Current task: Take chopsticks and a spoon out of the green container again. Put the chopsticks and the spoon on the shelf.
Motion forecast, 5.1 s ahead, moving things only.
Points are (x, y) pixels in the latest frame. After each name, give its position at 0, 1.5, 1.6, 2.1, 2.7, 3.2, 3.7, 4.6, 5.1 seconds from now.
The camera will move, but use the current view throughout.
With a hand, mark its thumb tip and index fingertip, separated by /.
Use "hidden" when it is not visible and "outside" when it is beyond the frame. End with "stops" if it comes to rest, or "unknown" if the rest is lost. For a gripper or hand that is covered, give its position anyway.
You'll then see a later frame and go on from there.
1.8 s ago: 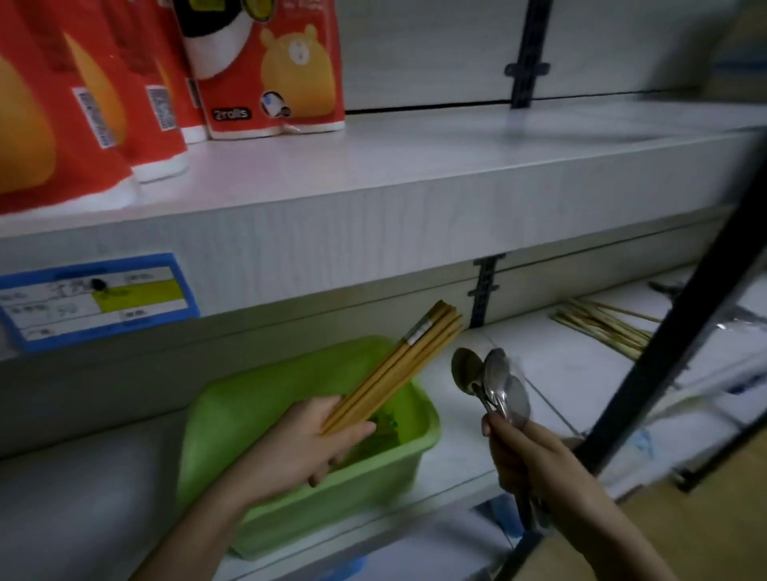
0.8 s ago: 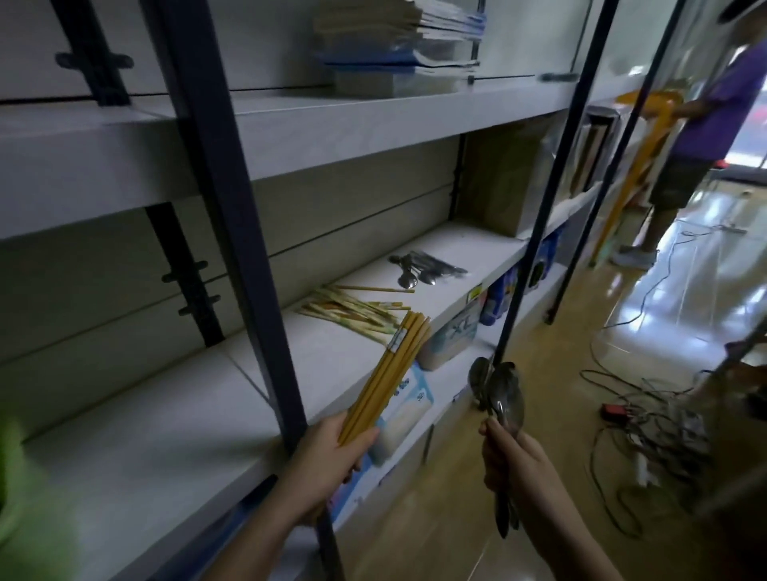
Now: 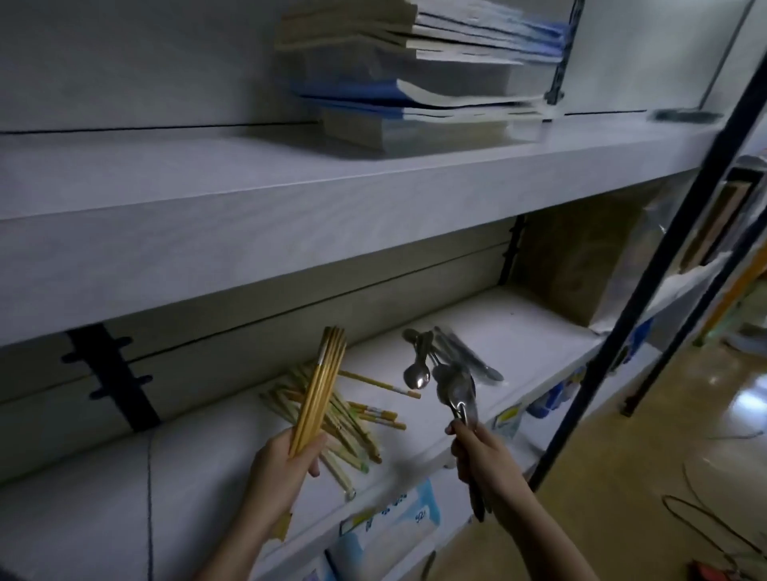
bunch of brown wooden chopsticks: (312, 413) (328, 414) (335, 413) (323, 419) (323, 419) hidden hidden hidden hidden
bunch of metal spoons: (464, 419) (446, 335) (449, 334) (466, 328) hidden hidden hidden hidden hidden
left hand: (324, 430)/(314, 464) (350, 378)/(348, 389) (358, 379)/(361, 391) (319, 496)/(304, 518) unknown
right hand: (454, 421)/(440, 435) (438, 348)/(436, 344) (442, 344)/(436, 341) (429, 383)/(428, 382) outside outside outside outside outside

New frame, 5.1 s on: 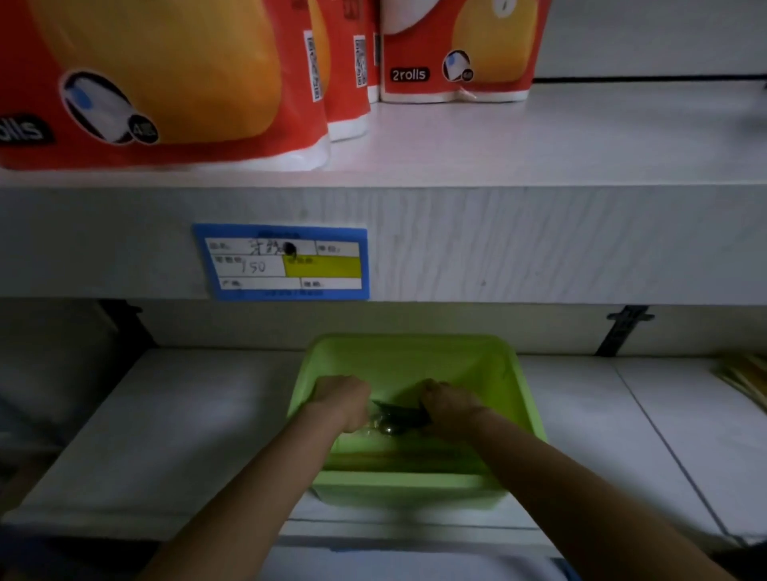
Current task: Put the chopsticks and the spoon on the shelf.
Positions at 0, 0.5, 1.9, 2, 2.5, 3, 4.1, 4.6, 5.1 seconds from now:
bunch of plastic-wrapped spoons: (407, 417) (416, 415) (426, 392) (426, 392) (421, 398) (422, 408) (415, 459) (403, 447) (393, 456)
bunch of mixed wrapped and brown chopsticks: (389, 459) (389, 459) (411, 458) (408, 457) (398, 443) (404, 456) (397, 409) (397, 406) (393, 401)
left hand: (362, 398)/(354, 400) (362, 403)/(358, 403) (396, 467)/(393, 445) (393, 465)/(389, 445) (399, 466)/(397, 451) (391, 480)/(393, 444) (388, 430)/(387, 423) (391, 422)/(383, 415) (385, 418)/(382, 414)
right hand: (416, 423)/(424, 397) (416, 425)/(428, 408) (408, 410)/(440, 419) (407, 413)/(436, 426) (407, 419)/(427, 423) (417, 425)/(438, 431) (419, 488)/(425, 464) (420, 435)/(412, 423) (398, 460)/(409, 422)

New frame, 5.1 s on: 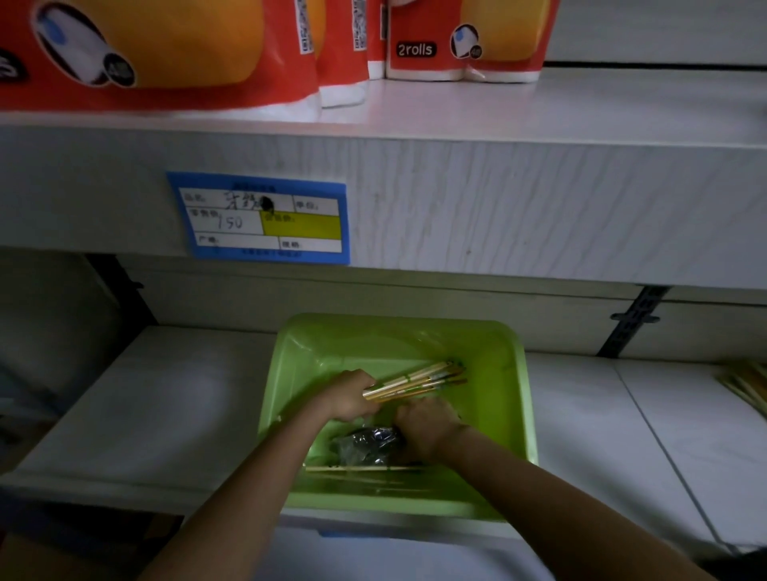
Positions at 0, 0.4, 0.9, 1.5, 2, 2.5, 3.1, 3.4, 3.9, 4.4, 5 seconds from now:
bunch of plastic-wrapped spoons: (383, 443) (387, 435) (399, 417) (411, 390) (406, 428) (398, 427) (501, 330) (594, 434) outside outside outside
bunch of mixed wrapped and brown chopsticks: (386, 388) (385, 386) (383, 383) (370, 409) (372, 408) (375, 404) (370, 330) (393, 355) (560, 473) outside outside
left hand: (377, 405)/(375, 401) (379, 404)/(372, 399) (378, 395)/(373, 394) (381, 445)/(365, 420) (363, 439)/(372, 391) (349, 415)/(360, 418) (370, 343)/(349, 350) (396, 382)/(380, 393) (602, 568)/(589, 568) outside outside
right hand: (388, 447)/(402, 411) (395, 434)/(405, 406) (412, 405)/(413, 383) (418, 416)/(425, 389) (421, 450)/(410, 430) (399, 434)/(394, 411) (483, 336)/(496, 339) (555, 430)/(549, 455) outside outside outside

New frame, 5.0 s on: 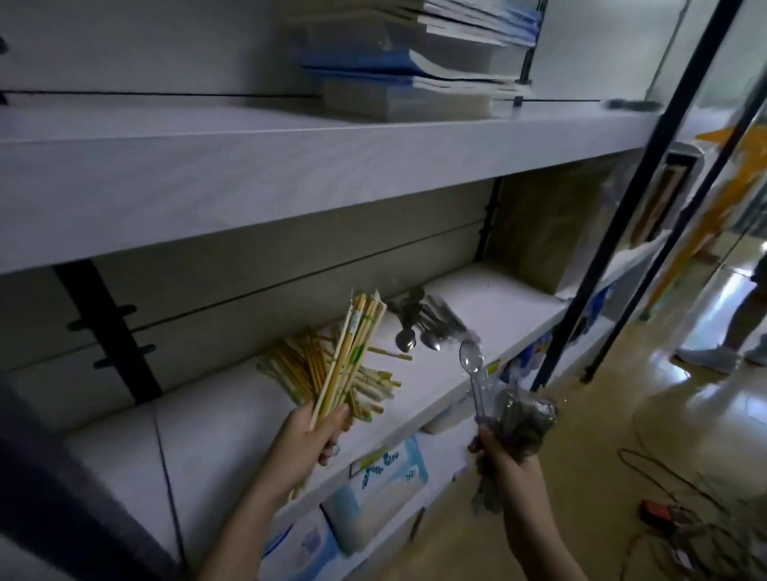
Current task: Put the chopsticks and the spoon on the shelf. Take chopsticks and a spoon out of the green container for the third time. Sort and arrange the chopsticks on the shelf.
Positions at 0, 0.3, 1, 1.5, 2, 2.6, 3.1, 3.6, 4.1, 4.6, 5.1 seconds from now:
bunch of plastic-wrapped spoons: (506, 429) (456, 375) (445, 306) (429, 314) stops
bunch of mixed wrapped and brown chopsticks: (336, 383) (309, 373) (308, 373) (308, 376) (311, 383) (311, 383) hidden hidden hidden hidden hidden
bundle of pale wrapped chopsticks: hidden hidden hidden hidden hidden hidden hidden (303, 390) (281, 409) (298, 399) (281, 396)
wrapped pair of disposable chopsticks: hidden hidden hidden hidden hidden (332, 357) (345, 358) (337, 359) (333, 357) (341, 346) (302, 404)
left hand: (345, 405)/(344, 421) (328, 372)/(329, 385) (343, 359)/(342, 367) (340, 355)/(322, 364) (294, 384)/(292, 389) (301, 395)/(307, 398) (293, 378)/(290, 391) (309, 381)/(302, 394) (280, 382)/(275, 375) (299, 369)/(299, 369) (276, 385)/(293, 378)
right hand: (480, 429)/(473, 441) (438, 377)/(432, 382) (444, 305)/(443, 313) (423, 300)/(425, 298) (396, 321)/(390, 322) (320, 369)/(335, 372) (346, 357)/(350, 368) (324, 366)/(337, 370) (324, 364)/(337, 366) (334, 352)/(326, 359) (299, 374)/(292, 395)

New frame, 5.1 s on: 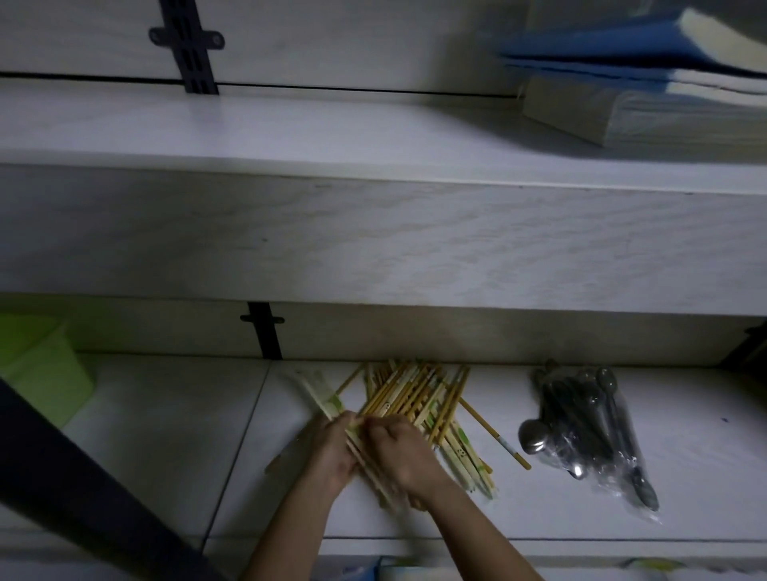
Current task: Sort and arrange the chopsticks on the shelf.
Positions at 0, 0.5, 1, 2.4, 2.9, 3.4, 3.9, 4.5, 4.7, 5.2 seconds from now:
bundle of pale wrapped chopsticks: (348, 431) (334, 411) (356, 409) (335, 439) (332, 433) (366, 434) (350, 419) (347, 420) (338, 423) (345, 436)
wrapped pair of disposable chopsticks: hidden (421, 421) (446, 432) hidden hidden hidden hidden hidden hidden hidden
wrapped pair of disposable chopsticks: hidden hidden hidden (464, 430) (493, 422) (461, 400) (375, 443) hidden hidden hidden
wrapped pair of disposable chopsticks: hidden hidden hidden hidden (459, 458) (459, 458) (456, 451) (453, 444) (452, 441) (440, 432)
left hand: (353, 414)/(368, 419) (354, 424)/(353, 426) (370, 425)/(357, 425) (355, 429)/(359, 425) (351, 400)/(349, 410) (383, 384)/(386, 386) (365, 383)/(375, 394) (365, 388)/(357, 405) (357, 397)/(358, 402) (368, 411)/(367, 412)
right hand: (371, 420)/(360, 435) (406, 420)/(424, 427) (443, 418)/(445, 432) (459, 439)/(470, 452) (492, 426)/(495, 441) (452, 401)/(455, 412) (400, 410)/(388, 406) (432, 426)/(424, 426) (460, 440)/(466, 434) (433, 437)/(444, 441)

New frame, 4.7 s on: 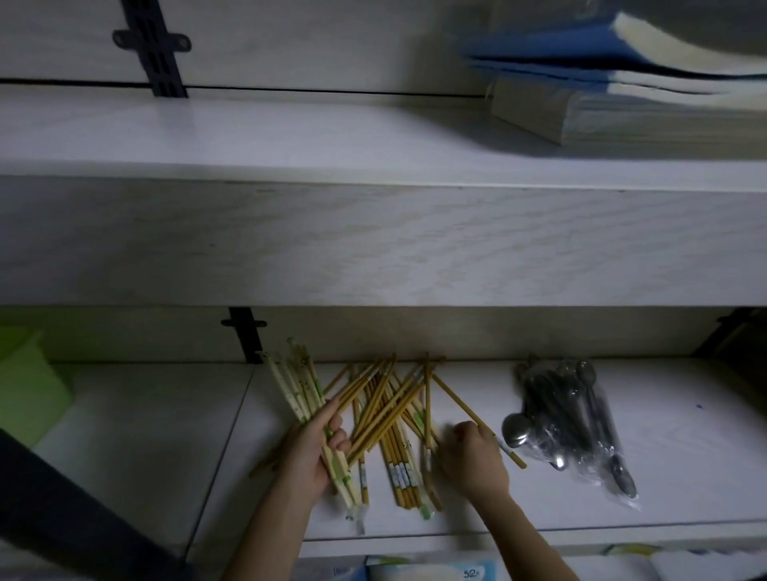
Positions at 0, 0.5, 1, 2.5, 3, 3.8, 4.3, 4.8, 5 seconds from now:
bundle of pale wrapped chopsticks: (321, 425) (328, 438) (330, 441) (330, 446) (353, 445) (317, 450) (326, 452) (332, 455) (335, 458)
wrapped pair of disposable chopsticks: (436, 438) (423, 430) (430, 427) (465, 431) (427, 413) hidden hidden hidden hidden
wrapped pair of disposable chopsticks: hidden hidden hidden (413, 460) (413, 458) (413, 456) (416, 447) (462, 437) (481, 442)
left hand: (339, 398)/(340, 403) (351, 411)/(350, 413) (355, 417)/(352, 420) (357, 424)/(354, 428) (375, 416)/(382, 414) (332, 421)/(335, 425) (346, 424)/(346, 423) (353, 430)/(357, 432) (355, 433)/(361, 434)
right hand: (445, 436)/(450, 431) (418, 435)/(429, 439) (422, 435)/(432, 427) (465, 438)/(465, 452) (422, 413)/(427, 429) (412, 452)/(416, 448) (411, 446)/(420, 458) (472, 426)/(468, 447) (483, 423)/(497, 454)

